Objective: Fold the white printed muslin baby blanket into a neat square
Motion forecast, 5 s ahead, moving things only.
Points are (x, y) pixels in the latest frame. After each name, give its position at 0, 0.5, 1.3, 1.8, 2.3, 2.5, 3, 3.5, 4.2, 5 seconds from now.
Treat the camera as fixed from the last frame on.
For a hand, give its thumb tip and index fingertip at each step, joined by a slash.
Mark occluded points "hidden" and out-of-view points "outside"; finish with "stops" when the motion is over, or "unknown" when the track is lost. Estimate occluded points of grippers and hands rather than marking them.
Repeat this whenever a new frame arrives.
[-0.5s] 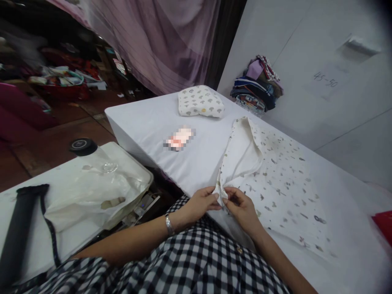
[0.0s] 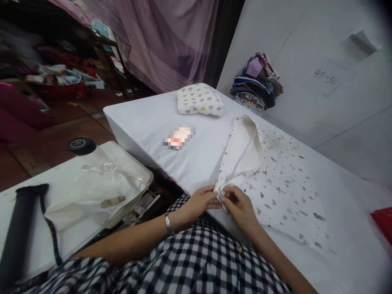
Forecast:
right hand: (223, 198)/(223, 194) (225, 192)/(224, 195) (218, 201)/(218, 200) (223, 196)/(220, 197) (220, 199)/(218, 196) (221, 200)/(218, 195) (231, 197)/(228, 193) (221, 200)/(218, 200) stops

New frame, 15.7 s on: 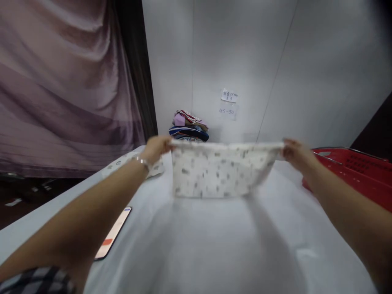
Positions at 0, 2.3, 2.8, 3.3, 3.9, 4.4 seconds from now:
white printed muslin baby blanket: (219, 170) (218, 205) (215, 219) (214, 211) (207, 213) (204, 205)
left hand: (172, 139)/(174, 138) (149, 252)/(156, 246) (142, 279)/(152, 266) (140, 285)/(152, 272) (135, 291)/(143, 272) (140, 293)/(150, 271)
right hand: (283, 147)/(283, 143) (300, 252)/(295, 247) unknown

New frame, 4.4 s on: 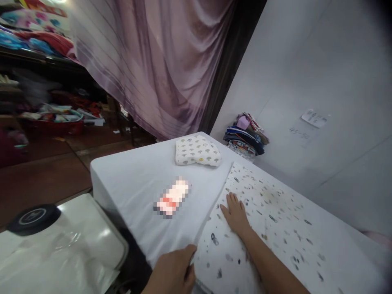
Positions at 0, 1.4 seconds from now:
right hand: (222, 205)/(228, 195) (216, 214)/(222, 201)

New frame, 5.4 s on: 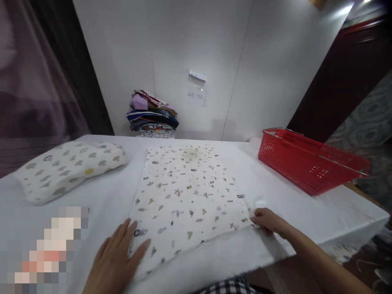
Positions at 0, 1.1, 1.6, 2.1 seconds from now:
right hand: (251, 220)/(258, 222) (246, 193)/(246, 189) (244, 195)/(242, 190) (244, 192)/(243, 189)

